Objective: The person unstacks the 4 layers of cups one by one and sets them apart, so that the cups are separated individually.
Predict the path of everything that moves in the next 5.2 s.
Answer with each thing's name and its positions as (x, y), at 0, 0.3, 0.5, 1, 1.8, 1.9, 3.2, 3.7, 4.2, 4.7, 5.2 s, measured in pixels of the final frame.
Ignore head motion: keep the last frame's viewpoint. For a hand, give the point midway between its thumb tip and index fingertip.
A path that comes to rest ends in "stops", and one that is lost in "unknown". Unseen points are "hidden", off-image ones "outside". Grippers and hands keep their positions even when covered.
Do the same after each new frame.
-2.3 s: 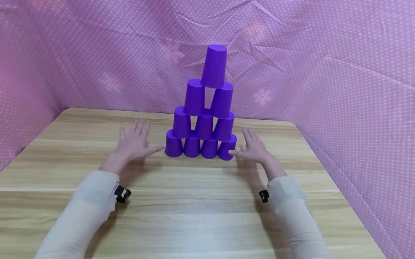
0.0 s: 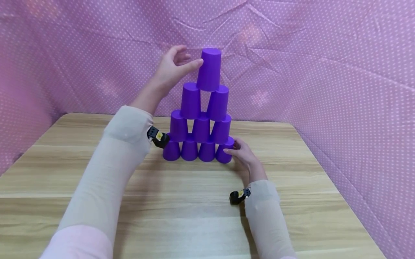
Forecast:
purple plastic cup: (209, 70) (209, 70) (209, 70) (209, 70) (208, 68) (208, 67) (131, 71) (112, 102) (102, 113) (99, 124) (94, 127)
left hand: (190, 54) (193, 57) (198, 60) (206, 64) (206, 62) (206, 61) (126, 66) (106, 97) (97, 109) (93, 121) (88, 123)

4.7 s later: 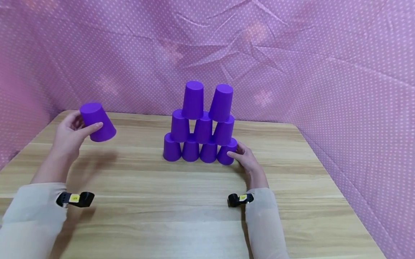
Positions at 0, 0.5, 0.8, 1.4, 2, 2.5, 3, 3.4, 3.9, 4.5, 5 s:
purple plastic cup: (98, 122) (93, 125) (93, 122) (94, 116) (96, 119) (103, 121) (110, 121) stops
left hand: (91, 119) (86, 122) (86, 118) (89, 111) (90, 116) (98, 116) (103, 116) (103, 117) (100, 115) (97, 100) (102, 87)

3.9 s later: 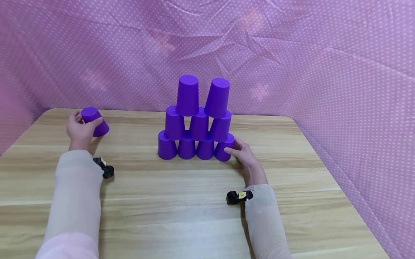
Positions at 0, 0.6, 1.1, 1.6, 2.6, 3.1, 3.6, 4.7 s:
purple plastic cup: (188, 95) (188, 95) (188, 95) (188, 95) (188, 95) (188, 95) (187, 96) (183, 88)
left hand: (88, 113) (82, 97) (87, 83) (118, 82) (164, 91) (179, 92) (185, 88) (181, 81)

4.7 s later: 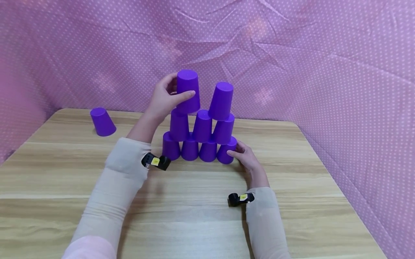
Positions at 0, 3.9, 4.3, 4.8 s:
purple plastic cup: (188, 91) (54, 133) (56, 133) (60, 134)
left hand: (186, 84) (50, 126) (53, 126) (56, 127)

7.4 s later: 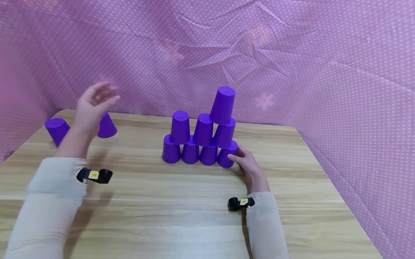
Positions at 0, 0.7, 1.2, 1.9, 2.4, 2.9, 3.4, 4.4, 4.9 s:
purple plastic cup: (223, 105) (223, 105) (223, 105) (223, 105) (222, 105) (222, 105) (218, 100) (168, 89) (127, 102)
left hand: (112, 91) (164, 92) (187, 92) (213, 94) (221, 97) (223, 100) (217, 95) (163, 83) (123, 96)

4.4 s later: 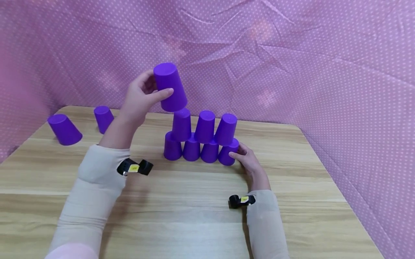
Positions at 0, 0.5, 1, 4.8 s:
purple plastic cup: (170, 87) (128, 100) (102, 118) (16, 153)
left hand: (165, 81) (124, 94) (97, 113) (5, 146)

